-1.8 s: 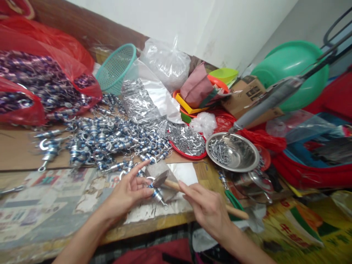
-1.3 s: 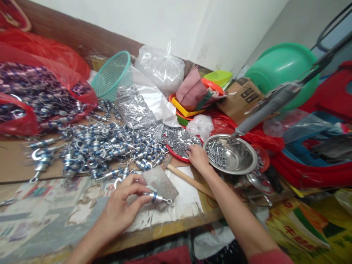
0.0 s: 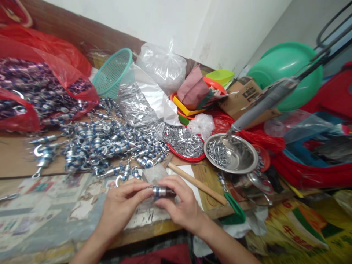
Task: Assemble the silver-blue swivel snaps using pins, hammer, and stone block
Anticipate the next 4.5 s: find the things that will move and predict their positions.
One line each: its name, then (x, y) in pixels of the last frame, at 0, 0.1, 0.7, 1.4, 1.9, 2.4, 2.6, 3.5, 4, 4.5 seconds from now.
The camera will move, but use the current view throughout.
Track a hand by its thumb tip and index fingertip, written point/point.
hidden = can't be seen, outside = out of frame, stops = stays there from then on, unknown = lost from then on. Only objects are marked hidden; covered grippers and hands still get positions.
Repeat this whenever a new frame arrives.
wooden-handled hammer: (194, 181) (194, 181) (194, 181) (194, 181) (194, 181) (194, 181) (194, 181) (194, 176) (191, 204) (194, 180)
silver-blue swivel snap: (158, 191) (157, 190) (152, 196) (154, 201) (155, 199) (154, 200) (152, 198) (155, 200) (154, 202) (158, 193)
left hand: (151, 190)/(155, 189) (152, 189)/(154, 190) (157, 203)/(152, 178) (154, 196)/(149, 170) (153, 196)/(149, 171) (153, 196)/(150, 171) (153, 196)/(150, 171) (153, 196)/(148, 170) (154, 195)/(148, 169) (155, 193)/(154, 194)
right hand: (160, 198)/(155, 189) (164, 202)/(154, 196) (160, 206)/(153, 201) (190, 146)/(187, 145) (160, 189)/(151, 187) (163, 190)/(154, 192) (158, 202)/(153, 204) (192, 183)/(188, 172) (191, 205)/(177, 189) (186, 149)/(183, 145)

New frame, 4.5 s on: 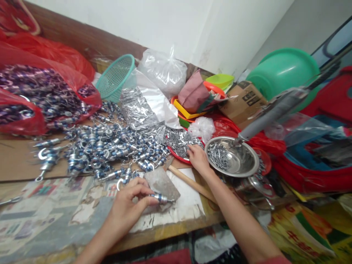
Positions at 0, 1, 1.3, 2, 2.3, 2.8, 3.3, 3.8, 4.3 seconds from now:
left hand: (156, 197)/(155, 199) (157, 198)/(160, 197) (156, 199)/(156, 182) (158, 202)/(163, 201) (156, 197)/(157, 200) (158, 203)/(158, 193) (156, 198)/(151, 179) stops
right hand: (187, 152)/(183, 149) (189, 147)/(189, 144) (167, 185)/(166, 172) (163, 193)/(171, 185) (165, 210)/(163, 201) (164, 207)/(157, 201) (190, 151)/(185, 147) (176, 164)/(173, 167) (164, 195)/(160, 201)

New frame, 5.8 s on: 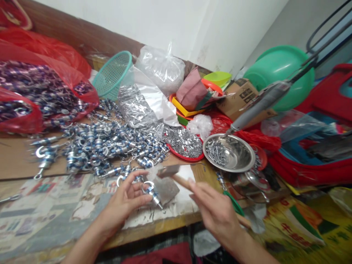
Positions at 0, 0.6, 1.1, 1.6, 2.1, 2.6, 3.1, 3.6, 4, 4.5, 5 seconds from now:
wooden-handled hammer: (195, 190) (190, 175) (201, 186) stops
silver-blue swivel snap: (154, 196) (79, 200) outside stops
silver-blue swivel snap: (46, 162) (46, 162) (47, 155) (101, 147) (154, 188) (151, 195) (156, 195) (155, 199) (153, 202) (153, 197) (153, 196)
right hand: (198, 198)/(187, 181) (192, 179)/(189, 168) (184, 151)/(186, 145) (189, 145)/(186, 142) (164, 180)/(160, 174) (165, 198)/(162, 191) (167, 196)/(174, 187) (162, 214)/(153, 210) (165, 204)/(153, 204) (189, 159)/(181, 154) (187, 148)/(184, 147)

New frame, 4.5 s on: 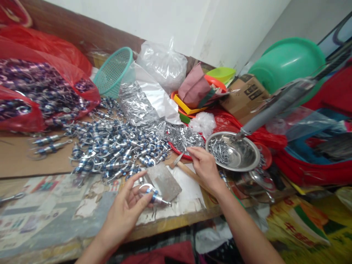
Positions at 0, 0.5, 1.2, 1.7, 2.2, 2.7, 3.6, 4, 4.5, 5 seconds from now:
wooden-handled hammer: (196, 177) (196, 177) (196, 177) (196, 177) (194, 177) (202, 188) (194, 175) stops
silver-blue swivel snap: (155, 197) (155, 196) (156, 197) (156, 197) (156, 196) (155, 197) (161, 192) (159, 193) (156, 189) (157, 195)
left hand: (154, 191)/(146, 174) (154, 189)/(147, 171) (154, 189)/(147, 172) (154, 190)/(147, 173) (155, 190)/(147, 172) (155, 189)/(146, 171) (155, 191)/(158, 191) (154, 193)/(158, 187) (154, 193)/(159, 183) (153, 191)/(157, 191)
right hand: (191, 157)/(183, 153) (189, 146)/(186, 146) (163, 189)/(157, 193) (156, 189)/(147, 188) (187, 171)/(185, 164) (201, 200)/(193, 179) (189, 149)/(184, 148) (190, 146)/(187, 141) (160, 189)/(168, 174) (163, 206)/(159, 196)

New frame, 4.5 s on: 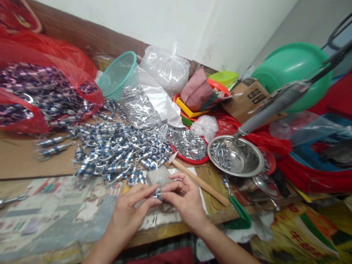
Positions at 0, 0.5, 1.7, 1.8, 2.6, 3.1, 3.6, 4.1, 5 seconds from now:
wooden-handled hammer: (198, 181) (198, 181) (198, 181) (198, 181) (198, 181) (195, 180) (200, 215) (194, 182) (194, 178)
silver-blue swivel snap: (158, 194) (159, 200) (158, 200) (156, 200) (157, 200) (156, 201) (157, 203) (158, 199) (160, 196)
left hand: (155, 197)/(161, 188) (155, 195)/(159, 195) (157, 193)/(151, 169) (156, 194)/(149, 168) (154, 196)/(148, 167) (154, 196)/(147, 167) (155, 195)/(146, 166) (153, 193)/(154, 190) (157, 197)/(160, 186)
right hand: (162, 194)/(170, 178) (164, 211)/(161, 201) (192, 153)/(186, 149) (193, 151)/(187, 146) (154, 192)/(150, 191) (189, 180)/(189, 176) (203, 216)/(187, 198) (186, 178)/(183, 168) (197, 151)/(191, 150)

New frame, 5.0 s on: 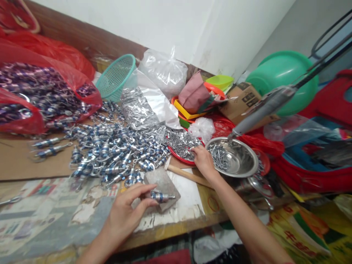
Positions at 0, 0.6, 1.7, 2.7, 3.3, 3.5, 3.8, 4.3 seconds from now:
left hand: (155, 198)/(158, 187) (155, 199)/(161, 199) (157, 197)/(150, 175) (153, 198)/(150, 172) stops
right hand: (195, 152)/(189, 151) (163, 199)/(155, 195) (190, 152)/(185, 149) (164, 188)/(157, 189) (156, 193)/(148, 195) (155, 190)/(148, 192) (162, 182)/(155, 182) (190, 178)/(189, 172)

